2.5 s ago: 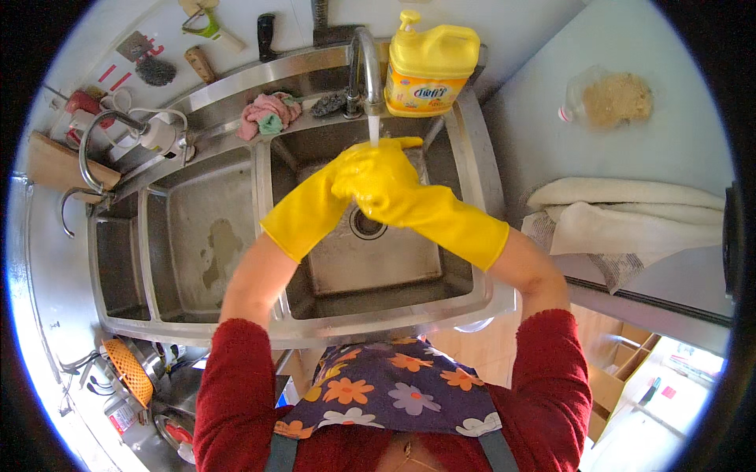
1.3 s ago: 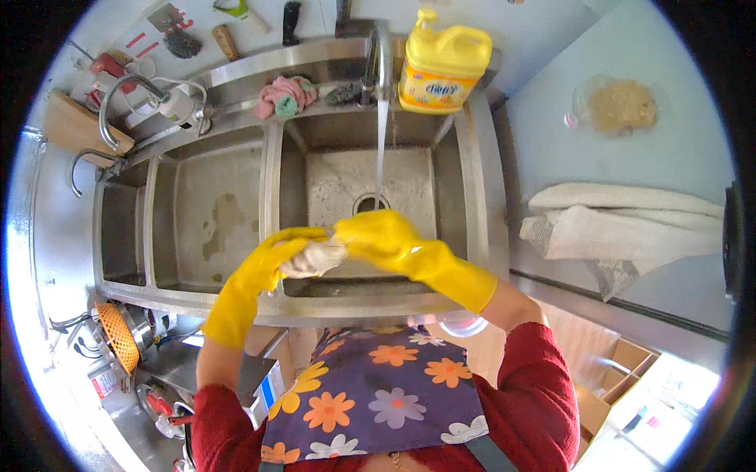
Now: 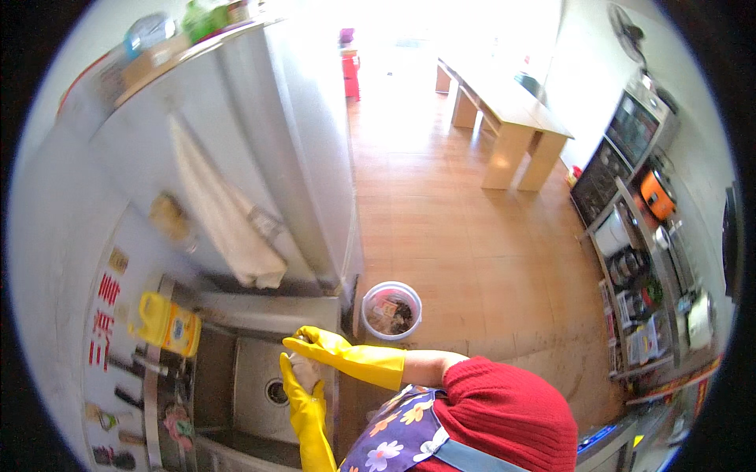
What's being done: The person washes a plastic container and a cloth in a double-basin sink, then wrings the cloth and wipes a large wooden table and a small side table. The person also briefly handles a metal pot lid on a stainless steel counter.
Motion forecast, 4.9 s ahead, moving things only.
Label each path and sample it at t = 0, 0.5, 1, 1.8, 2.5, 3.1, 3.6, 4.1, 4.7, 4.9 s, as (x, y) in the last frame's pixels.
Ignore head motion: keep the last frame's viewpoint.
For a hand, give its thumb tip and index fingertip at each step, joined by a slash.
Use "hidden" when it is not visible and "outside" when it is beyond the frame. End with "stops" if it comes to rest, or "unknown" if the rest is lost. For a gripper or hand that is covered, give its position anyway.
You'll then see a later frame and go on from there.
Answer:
white cleaning cloth: (304, 371) (398, 254) (473, 183) (495, 127) (473, 109) (498, 112) (473, 86) (509, 123) (463, 74) (482, 90)
left hand: (318, 379)/(285, 359) (383, 258)/(392, 254) (432, 173)/(435, 173) (479, 130)/(477, 127) (454, 104)/(454, 103) (472, 104)/(472, 104) (455, 92)/(455, 93) (445, 103)/(446, 105) (442, 72)/(442, 72) (463, 73)/(463, 71)
right hand: (290, 345)/(289, 340) (444, 265)/(438, 268) (511, 199)/(504, 204) (501, 118)/(502, 121) (489, 107)/(490, 110) (503, 114)/(512, 112) (477, 92)/(482, 92) (513, 125)/(520, 127) (460, 73)/(464, 71) (481, 91)/(483, 89)

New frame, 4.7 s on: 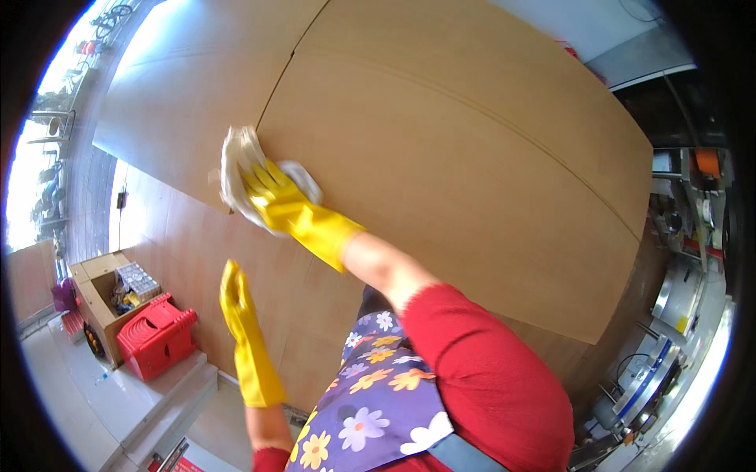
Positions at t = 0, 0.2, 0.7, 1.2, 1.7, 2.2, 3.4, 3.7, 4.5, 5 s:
white cleaning cloth: (257, 179) (442, 226) (457, 62) (382, 27) (649, 223) (575, 222) (327, 132) (347, 196) (475, 267) (494, 231)
left hand: (243, 279)/(235, 267) (234, 149)/(219, 136) (243, 135)/(228, 123) (220, 144)/(208, 133) (240, 110)/(231, 100) (227, 135)/(219, 127) (254, 303)/(250, 294) (240, 227)/(244, 224) (275, 209)/(289, 218) (231, 169)/(223, 160)
right hand: (248, 192)/(240, 166) (455, 247)/(453, 227) (441, 73)/(450, 55) (387, 40)/(379, 21) (644, 227)/(656, 222) (568, 214)/(580, 196) (318, 144)/(313, 117) (350, 200)/(344, 181) (461, 274)/(471, 256) (495, 254)/(500, 235)

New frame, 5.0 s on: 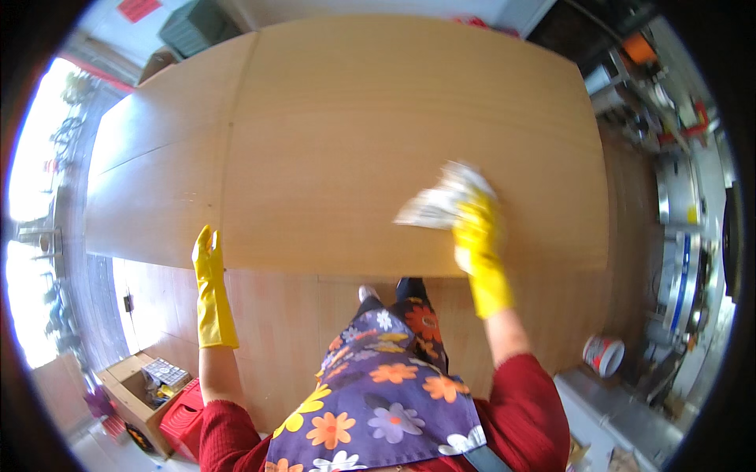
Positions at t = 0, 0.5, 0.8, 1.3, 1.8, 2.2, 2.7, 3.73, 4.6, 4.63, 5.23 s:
white cleaning cloth: (449, 201) (501, 116) (288, 63) (265, 224) (208, 228) (129, 220) (248, 214) (198, 196) (110, 248) (110, 250) (109, 222)
left hand: (216, 234)/(207, 230) (209, 236)/(191, 228) (214, 232)/(195, 224) (198, 286)/(188, 276) (199, 348)/(202, 344) (156, 298)/(153, 291) (187, 330)/(187, 327) (153, 328)/(153, 325) (131, 320)/(131, 316) stops
right hand: (459, 220)/(456, 202) (488, 111)/(491, 102) (273, 69)/(273, 60) (283, 234)/(274, 224) (203, 248)/(197, 231) (135, 219)/(129, 207) (240, 209)/(253, 192) (191, 180)/(203, 169) (112, 257)/(108, 256) (112, 258)/(107, 255) (111, 222)/(108, 209)

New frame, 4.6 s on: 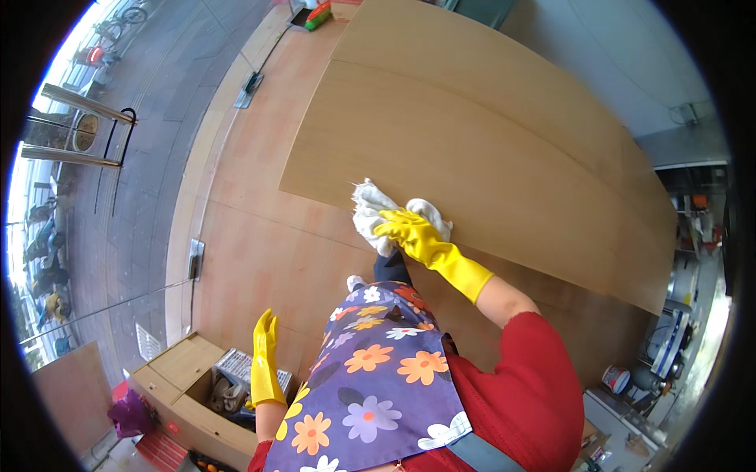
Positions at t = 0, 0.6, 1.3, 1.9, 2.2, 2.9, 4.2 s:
white cleaning cloth: (390, 218) (399, 168) (394, 169) (396, 170) (396, 171) (393, 171) (536, 137)
left hand: (275, 318)/(268, 309) (281, 324)/(277, 317) (362, 272)/(359, 261) (479, 299)/(489, 269) (478, 294)/(489, 282) (222, 276)/(215, 258) (253, 341)/(244, 332)
right hand: (389, 233)/(373, 225) (407, 171)/(411, 146) (385, 189)/(386, 156) (385, 188)/(385, 154) (383, 188)/(385, 155) (387, 182)/(384, 152) (526, 128)/(537, 131)

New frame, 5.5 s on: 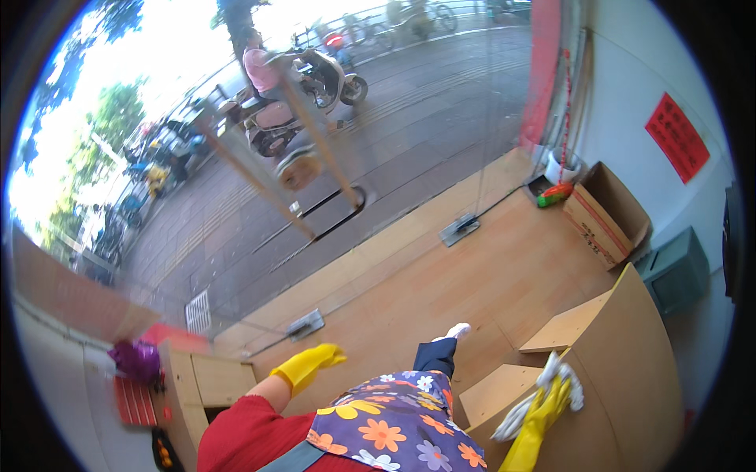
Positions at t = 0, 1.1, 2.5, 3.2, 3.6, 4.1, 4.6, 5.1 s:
white cleaning cloth: (547, 392) (624, 363) (611, 330) (671, 436) (559, 417) (649, 389) hidden (638, 411)
left hand: (346, 355)/(343, 350) (461, 203)/(456, 203) (672, 291)/(671, 297) (683, 365)/(680, 370) (685, 419)/(679, 411) (671, 416)/(665, 413) unknown
right hand: (542, 389)/(558, 378) (596, 308)/(607, 312) (611, 328)/(610, 341) (682, 422)/(681, 430) (561, 410)/(550, 419) (650, 390)/(644, 400) unknown

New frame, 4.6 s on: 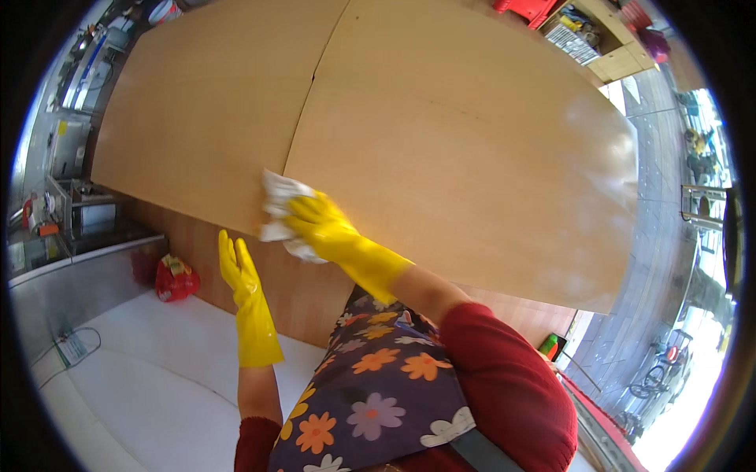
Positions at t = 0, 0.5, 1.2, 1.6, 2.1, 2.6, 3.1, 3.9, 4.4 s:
white cleaning cloth: (289, 214) (550, 210) (335, 223) (583, 270) (609, 281) (630, 295) (665, 278) (682, 182) (666, 110)
left hand: (241, 242)/(224, 233) (290, 196)/(275, 179) (242, 265)/(228, 253) (410, 292)/(411, 275) (538, 255)/(540, 241) (624, 281)/(623, 274) (634, 246)/(632, 241) (657, 150)/(658, 145) (627, 96)/(624, 86)
right hand: (303, 240)/(290, 215) (551, 181)/(560, 175) (347, 263)/(333, 232) (588, 271)/(593, 258) (610, 281)/(619, 273) (630, 293)/(631, 288) (662, 271)/(668, 264) (681, 177)/(680, 176) (663, 105)/(664, 99)

